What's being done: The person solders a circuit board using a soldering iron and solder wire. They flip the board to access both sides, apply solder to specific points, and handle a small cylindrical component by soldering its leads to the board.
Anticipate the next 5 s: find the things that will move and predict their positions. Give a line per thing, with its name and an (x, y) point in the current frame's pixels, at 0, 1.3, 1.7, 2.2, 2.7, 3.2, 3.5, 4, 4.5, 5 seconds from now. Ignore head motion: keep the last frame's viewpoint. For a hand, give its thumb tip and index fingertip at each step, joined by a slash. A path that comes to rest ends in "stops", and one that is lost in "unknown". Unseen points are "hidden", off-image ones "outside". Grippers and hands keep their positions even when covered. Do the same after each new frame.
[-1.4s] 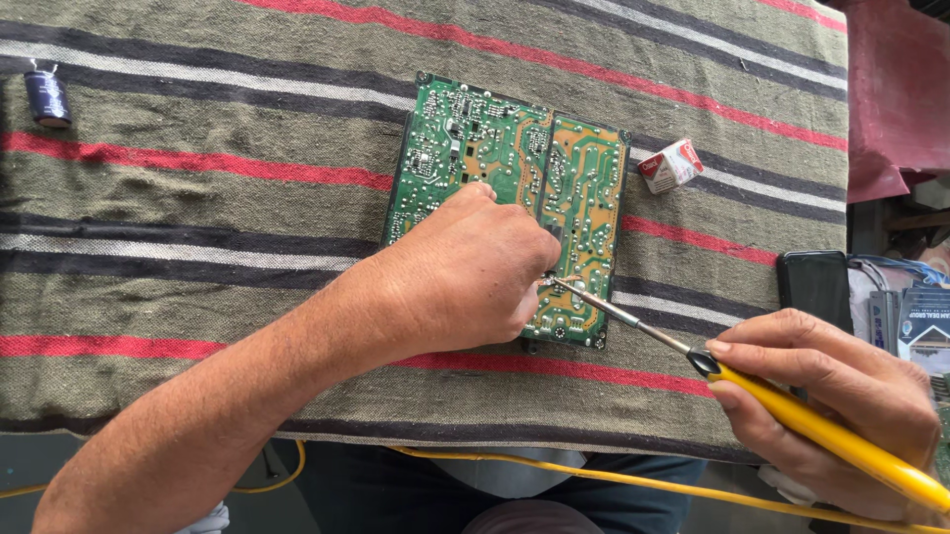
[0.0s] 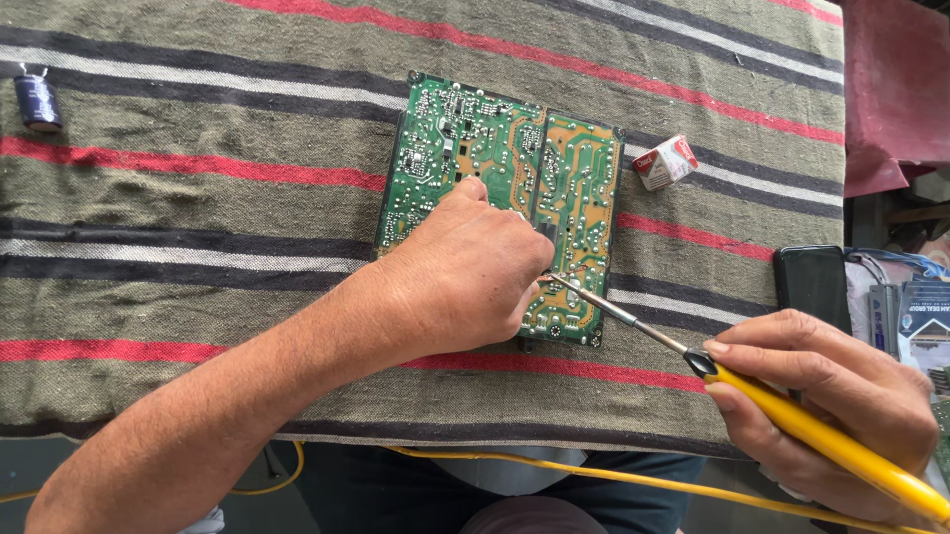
yellow soldering iron: (754, 392) (715, 261) (683, 204) (706, 251) (728, 271) (749, 341) (756, 348) (752, 346) (752, 328) (746, 330)
left hand: (520, 284)/(508, 297) (519, 295)/(512, 286) (536, 289)/(517, 268) (524, 295)/(503, 287) (530, 302)/(505, 295) (529, 301)/(506, 299) (527, 302)/(506, 305) (517, 294)/(505, 298) (504, 297)/(505, 302) (512, 304)/(508, 306)
right hand: (719, 386)/(727, 350) (660, 300)/(643, 257) (626, 258)/(626, 209) (662, 289)/(658, 234) (675, 302)/(667, 248) (699, 334)/(709, 292) (712, 341)/(719, 299) (718, 334)/(724, 302) (709, 323)/(713, 288) (708, 347)/(693, 305)

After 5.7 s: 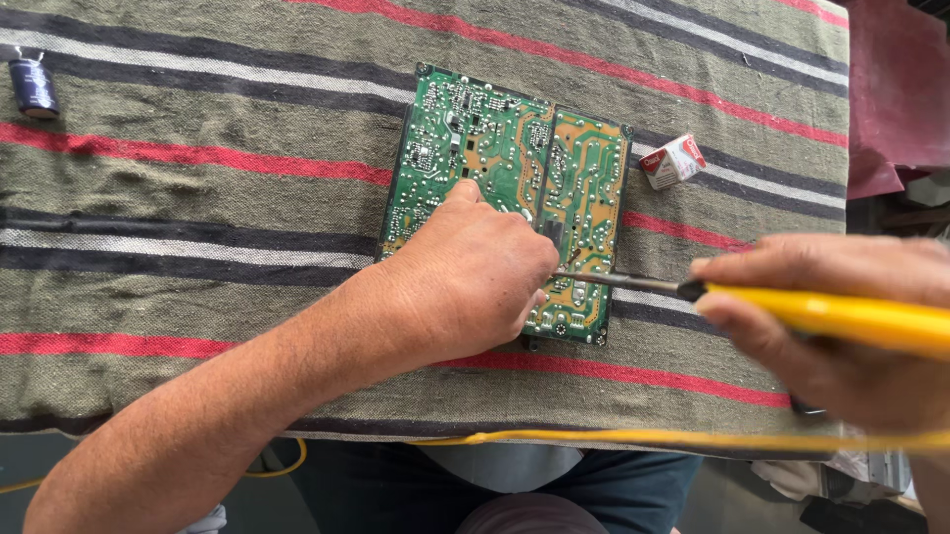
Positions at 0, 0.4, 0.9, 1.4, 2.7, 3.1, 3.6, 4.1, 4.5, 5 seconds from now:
yellow soldering iron: (757, 303) (779, 317) (773, 350) (777, 363) (768, 357) (767, 293) (767, 268) (780, 304) (724, 262) (726, 264)
dark blue cylindrical capacitor: (34, 88) (34, 88) (34, 88) (34, 88) (34, 88) (34, 88) (34, 88) (34, 88) (34, 88) (134, 59)
white spool of copper solder wick: hidden hidden hidden hidden (459, 277) (462, 271) (459, 264) (394, 162) (391, 153) (384, 137)
left hand: (525, 295)/(515, 296) (545, 288)/(519, 289) (524, 286)/(519, 292) (514, 292)/(514, 300) (510, 230)/(473, 223) (513, 228)/(479, 218) (511, 224)/(478, 217) (427, 114)/(395, 99) (422, 114)/(395, 94) (77, 8)/outside
right hand: (706, 300)/(712, 265) (746, 292)/(737, 277) (746, 326)/(740, 297) (756, 334)/(748, 309) (732, 331)/(729, 303) (736, 288)/(720, 258) (728, 258)/(718, 250) (753, 290)/(739, 276) (724, 232)/(704, 240) (725, 250)/(711, 244)

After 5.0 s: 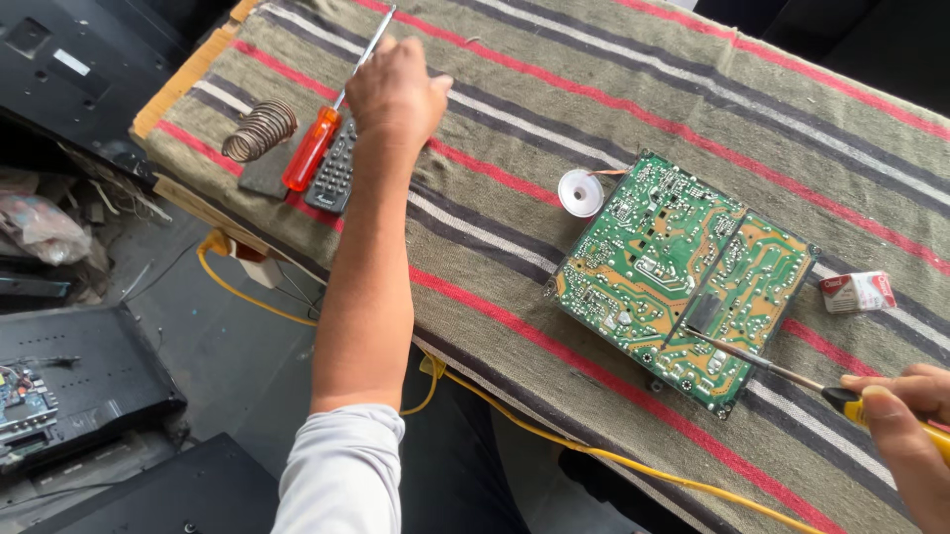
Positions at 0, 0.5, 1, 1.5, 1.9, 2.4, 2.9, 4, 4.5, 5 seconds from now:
yellow soldering iron: (861, 409) (906, 436) outside outside outside outside stops
dark blue cylindrical capacitor: (468, 101) (541, 99) (744, 197) (740, 209) (739, 208) (736, 209) (733, 209) (734, 208) (735, 215) (733, 217)
left hand: (454, 73)/(416, 49) (557, 112)/(565, 89) (752, 224)/(761, 209) (745, 236)/(760, 216) (744, 236)/(754, 215) (740, 239)/(751, 213) (738, 240)/(744, 217) (741, 241)/(747, 215) (740, 247)/(744, 224) (739, 250)/(742, 224)
right hand: (863, 391)/(851, 386) (880, 403)/(874, 397) outside outside outside outside outside/(949, 340) outside outside (949, 361)/outside

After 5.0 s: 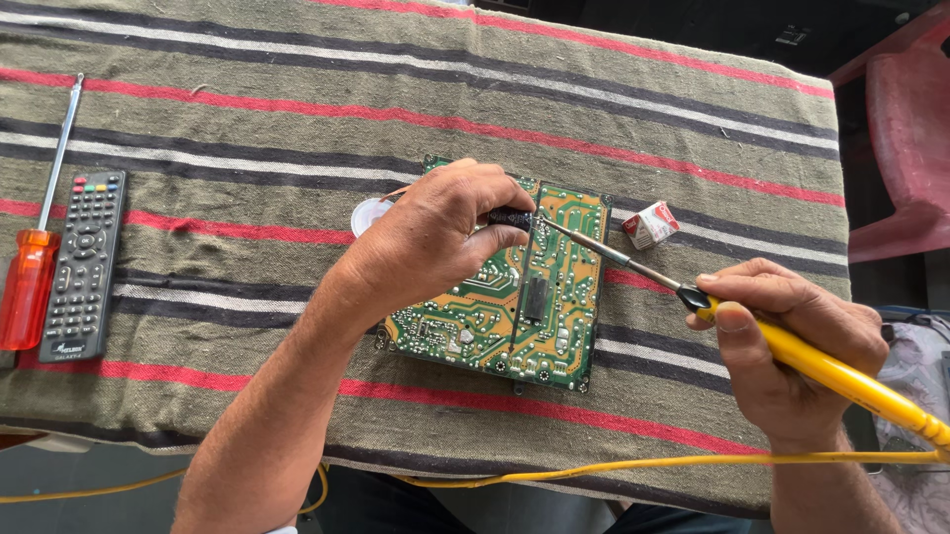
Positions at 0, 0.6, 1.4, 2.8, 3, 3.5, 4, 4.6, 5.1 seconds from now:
yellow soldering iron: (754, 328) (759, 333) (749, 337) (751, 340) (752, 337) (734, 296) (680, 269) (686, 308) (683, 353)
dark blue cylindrical capacitor: (511, 218) (511, 215) hidden hidden hidden (507, 200) (582, 259) (529, 347) (482, 422)
left hand: (532, 245)/(528, 216) (533, 233)/(528, 217) (530, 217)/(533, 223) (525, 208)/(532, 209) (526, 202)/(533, 201) (532, 213)/(551, 206) (581, 263)/(603, 256) (611, 330)/(627, 314) (492, 438)/(495, 405)
right hand: (717, 303)/(715, 276) (725, 302)/(724, 281) (713, 306)/(712, 285) (719, 303)/(718, 289) (724, 304)/(723, 290) (714, 285)/(713, 263) (619, 286)/(639, 265) (628, 319)/(646, 313) (634, 358)/(646, 356)

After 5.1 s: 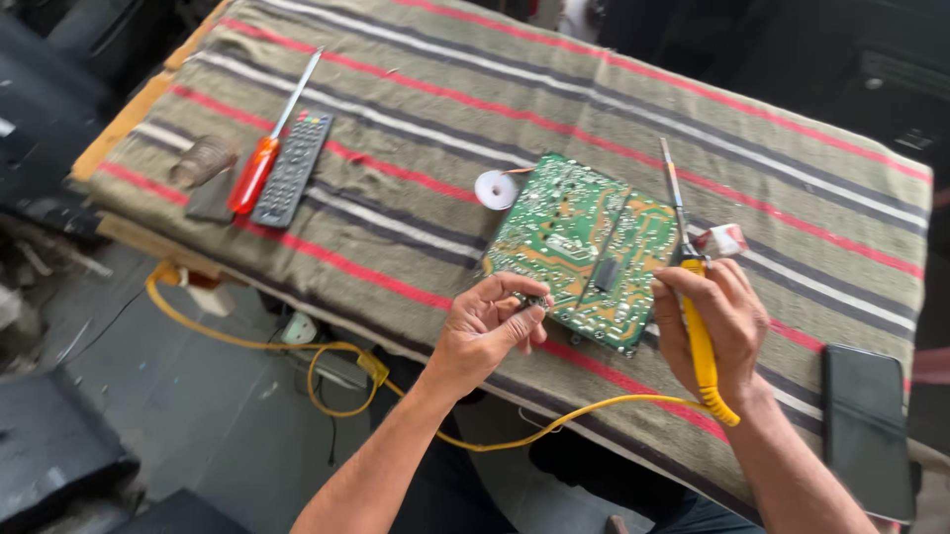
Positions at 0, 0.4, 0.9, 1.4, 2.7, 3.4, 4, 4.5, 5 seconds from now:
yellow soldering iron: (692, 277) (686, 273) (672, 278) (653, 282) (507, 273) (782, 297) (717, 274) (685, 273) (660, 323)
circuit board: (580, 252) (580, 252) (580, 252) (580, 252) (566, 231) (628, 286) (581, 279) (570, 286) (569, 288)
dark blue cylindrical capacitor: (534, 301) hidden hidden hidden (403, 278) (495, 361) (551, 337) (567, 328) (568, 322)
left hand: (539, 313)/(546, 293) (523, 300)/(531, 290) (506, 298)/(509, 295) (453, 278)/(461, 263) (419, 274)/(408, 241) (501, 376)/(493, 341) (553, 351)/(549, 318) (569, 335)/(564, 312) (562, 326)/(570, 309)
right hand: (655, 281)/(663, 272) (649, 278)/(658, 270) (640, 281)/(645, 274) (615, 288)/(614, 273) (491, 294)/(489, 259) (761, 290)/(769, 270) (688, 246)/(696, 234) (660, 283)/(666, 260) (621, 339)/(621, 327)

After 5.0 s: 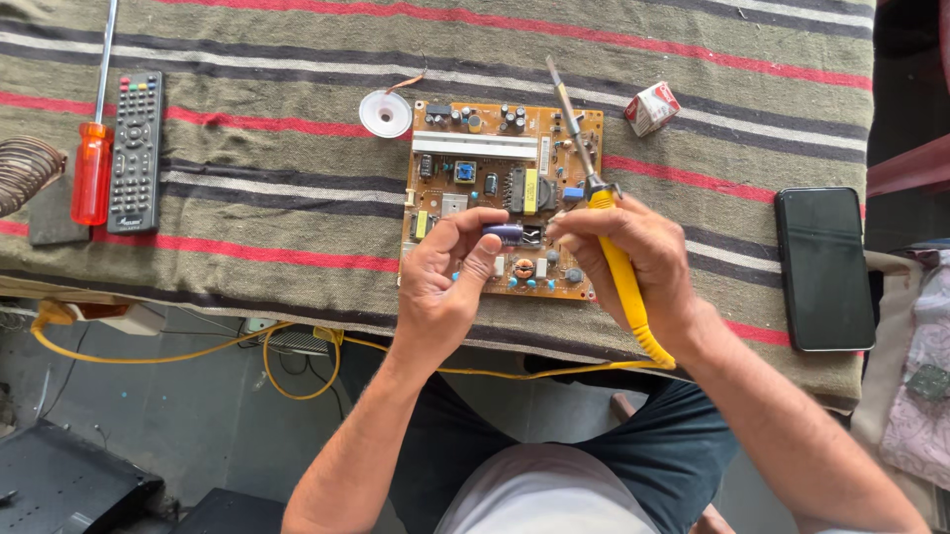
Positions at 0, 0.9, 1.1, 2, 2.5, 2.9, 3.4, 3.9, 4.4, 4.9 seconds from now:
yellow soldering iron: (604, 208) (601, 227) (601, 228) (606, 227) (607, 232) (611, 242) (612, 245) (614, 247) (611, 255) (626, 250)
dark blue cylindrical capacitor: (505, 234) (534, 249) (536, 247) (538, 239) (540, 249) (543, 263) (548, 267) (538, 265) (546, 274) (544, 270)
left hand: (498, 242)/(505, 219) (508, 248)/(536, 236) (510, 246)/(538, 234) (513, 242)/(540, 220) (527, 259)/(547, 243) (535, 272)/(554, 256) (542, 276)/(558, 263) (544, 282)/(551, 257) (551, 290)/(558, 257) (553, 288)/(557, 253)
right hand: (567, 237)/(562, 225) (570, 261)/(563, 241) (569, 258)/(565, 243) (578, 244)/(573, 236) (562, 243)/(568, 233) (567, 262)/(570, 240) (577, 274)/(575, 251) (577, 266)/(577, 253) (571, 277)/(576, 265) (584, 261)/(585, 251)

